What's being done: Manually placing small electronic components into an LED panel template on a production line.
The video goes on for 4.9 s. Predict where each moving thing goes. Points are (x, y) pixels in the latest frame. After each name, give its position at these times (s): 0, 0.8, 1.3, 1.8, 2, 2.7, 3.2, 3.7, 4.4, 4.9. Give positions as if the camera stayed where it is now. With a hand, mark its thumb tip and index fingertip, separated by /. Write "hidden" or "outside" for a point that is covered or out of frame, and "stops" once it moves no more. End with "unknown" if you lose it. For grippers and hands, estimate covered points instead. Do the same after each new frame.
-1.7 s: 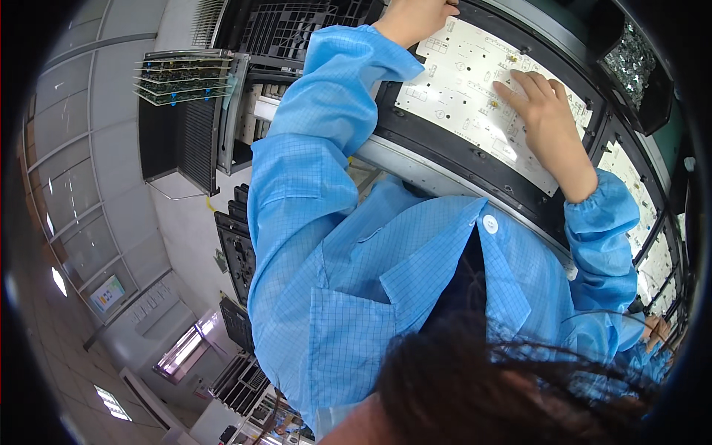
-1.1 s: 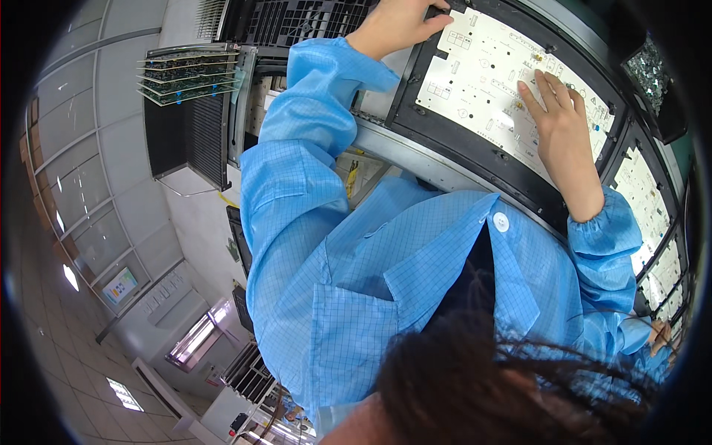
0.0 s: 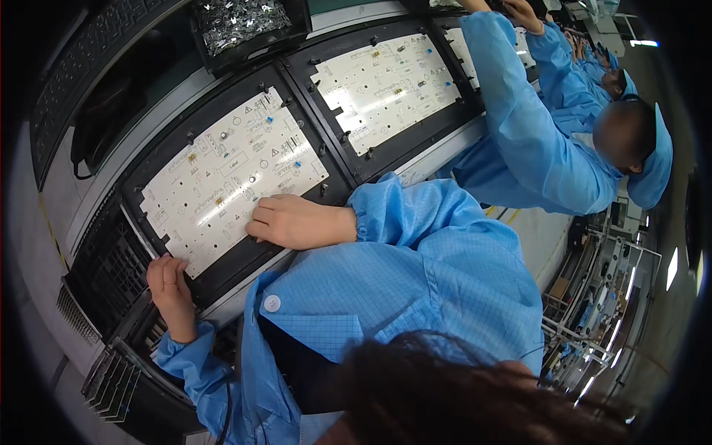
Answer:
left hand: (180, 265)/(178, 261) (196, 277)/(198, 262) (246, 247)/(234, 226) (272, 229)/(243, 211) (218, 238)/(199, 226) (184, 257)/(177, 255) (185, 233)/(175, 229) (255, 142)/(261, 130) (259, 90)/(258, 90) (262, 88)/(258, 95)
right hand: (263, 243)/(262, 231) (338, 174)/(331, 161) (337, 147)/(339, 129) (327, 109)/(313, 97) (265, 24)/(254, 11) (268, 13)/(267, 10) (269, 113)/(263, 113) outside (369, 107)/(361, 101) (371, 98)/(362, 91)

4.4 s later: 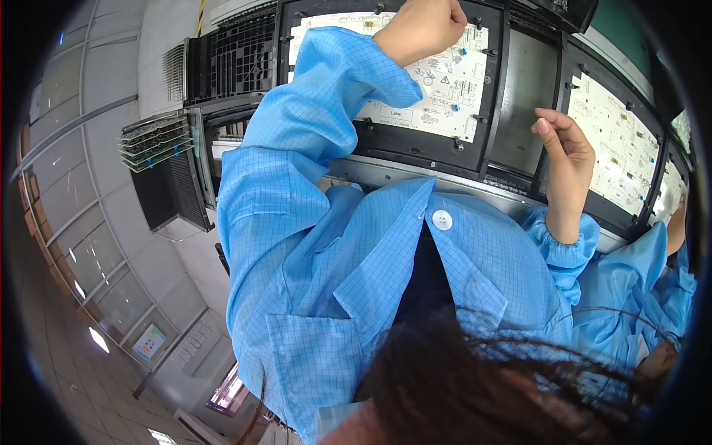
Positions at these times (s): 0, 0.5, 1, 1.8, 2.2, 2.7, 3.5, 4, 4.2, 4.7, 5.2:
small silver metal components: hidden hidden (491, 30) hidden hidden (485, 52) hidden hidden hidden (444, 72) hidden
left hand: (457, 21)/(457, 20) (464, 22)/(456, 25) (457, 71)/(447, 62) (428, 26)/(430, 25) (445, 21)/(449, 17) (459, 27)/(458, 25) (450, 63)/(450, 57) (443, 65)/(448, 60) (438, 60)/(445, 55) (424, 64)/(426, 62) (455, 80)/(459, 77)
right hand: (540, 121)/(537, 110) (548, 117)/(547, 104) (502, 33)/(502, 30) (484, 31)/(494, 20) (481, 43)/(485, 31) (493, 53)/(494, 47) (506, 40)/(510, 28) (498, 33)/(505, 23) (491, 30)/(500, 21) (457, 72)/(454, 64) (515, 89)/(517, 86)

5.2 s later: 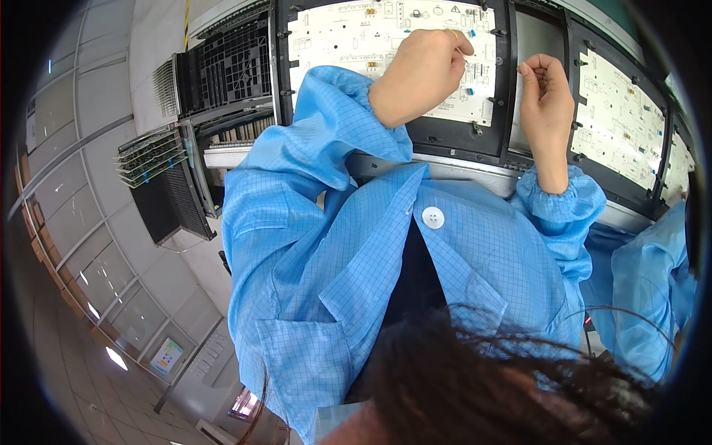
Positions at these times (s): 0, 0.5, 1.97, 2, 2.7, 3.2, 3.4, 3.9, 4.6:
white printed circuit board panel: (395, 61) (395, 61) (395, 61) (395, 61) (395, 61) (395, 61) (395, 61) (395, 61) (419, 60)
black board carrier tray: (395, 67) (395, 67) (395, 67) (395, 67) (395, 67) (395, 67) (395, 67) (395, 67) (419, 65)
small silver metal components: hidden hidden (441, 59) (443, 60) (477, 63) (499, 67) (500, 70) (504, 74) hidden
left hand: (462, 60)/(465, 57) (475, 68)/(473, 63) (410, 46)/(418, 42) (414, 49)/(422, 46) (477, 69)/(476, 62) (449, 48)/(455, 38) (444, 57)/(445, 46) outside (284, 92)/(299, 70)
right hand: (526, 66)/(527, 62) (524, 68)/(524, 64) (455, 58)/(454, 51) (459, 57)/(457, 51) (541, 73)/(539, 71) (510, 73)/(509, 65) (508, 71)/(510, 62) (513, 76)/(515, 67) (517, 104)/(521, 80)

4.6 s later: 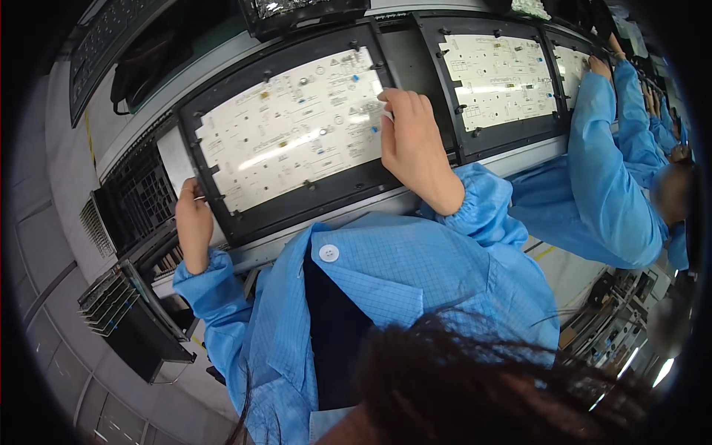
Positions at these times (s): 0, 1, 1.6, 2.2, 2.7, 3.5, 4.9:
white printed circuit board panel: (291, 128) (352, 104) stops
black board carrier tray: (294, 132) (352, 108) stops
black board carrier tray: hidden (269, 385) (271, 386) (171, 236) (179, 190) (184, 179) (181, 181)
left hand: (196, 204)/(200, 177) (297, 399)/(309, 408) (318, 414)/(316, 403) (135, 300)/(139, 292) (127, 242)/(134, 238) (138, 233)/(138, 239) (137, 230)/(138, 244)
right hand: (391, 121)/(384, 98) (256, 327)/(245, 329) (253, 360)/(242, 352) (252, 217)/(251, 204) (235, 203)/(245, 177) outside (536, 16)/(519, 6)

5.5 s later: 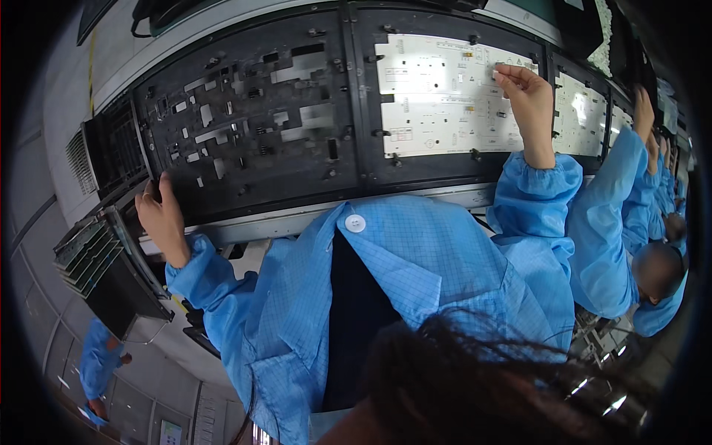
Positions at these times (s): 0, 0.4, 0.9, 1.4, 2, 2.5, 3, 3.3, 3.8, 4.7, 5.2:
small white plastic connector: (496, 69) (503, 67) (510, 102) (515, 138) (515, 130) (509, 121) (507, 121) hidden hidden hidden hidden
left hand: (160, 177)/(154, 181) (134, 212)/(136, 195) (136, 208)/(140, 194) (138, 206)/(142, 191) (138, 204)/(142, 190) (138, 205)/(143, 190) (136, 206)/(142, 192) (139, 205)/(142, 192) (95, 265)/(84, 280) (74, 264)/(67, 288) (234, 412)/(202, 422)
right hand: (497, 73)/(498, 66) (505, 73)/(508, 68) (515, 76)/(517, 68) (526, 144)/(517, 132) (522, 134)/(515, 124) (511, 127)/(514, 118) (507, 122)/(511, 120) (505, 124)/(509, 125) (509, 148)/(515, 139) (470, 152)/(471, 145) (244, 312)/(189, 369)

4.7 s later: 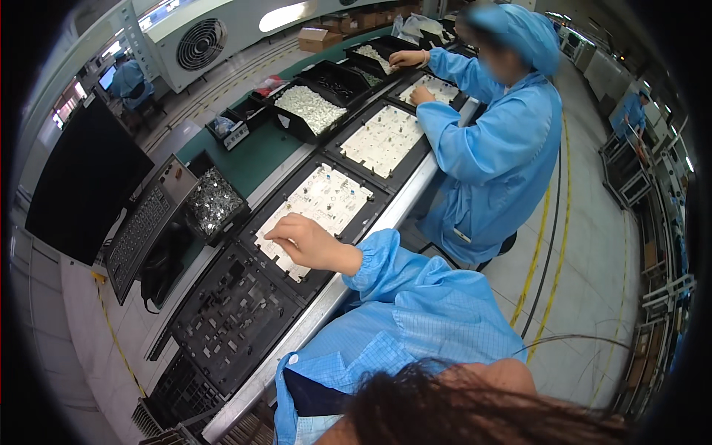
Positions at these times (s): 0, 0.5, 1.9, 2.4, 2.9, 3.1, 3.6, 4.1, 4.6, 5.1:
white circuit board panel with green underside: hidden (190, 430) (265, 277) stops
left hand: outside (230, 427)/outside (220, 290)/(207, 278) (239, 288)/(227, 275) (214, 283)/(212, 281) (211, 291)/(207, 285) (218, 301)/(214, 299) (233, 327)/(229, 319) (241, 325)/(236, 319) (255, 339)/(251, 331)
right hand: (278, 241)/(269, 239) (244, 379)/(199, 388) (296, 219)/(271, 207) (285, 208)/(280, 203) (269, 214)/(273, 205) (239, 243)/(232, 237) (255, 216)/(244, 217) (292, 206)/(290, 205) (328, 246)/(316, 243) (320, 226)/(311, 219)

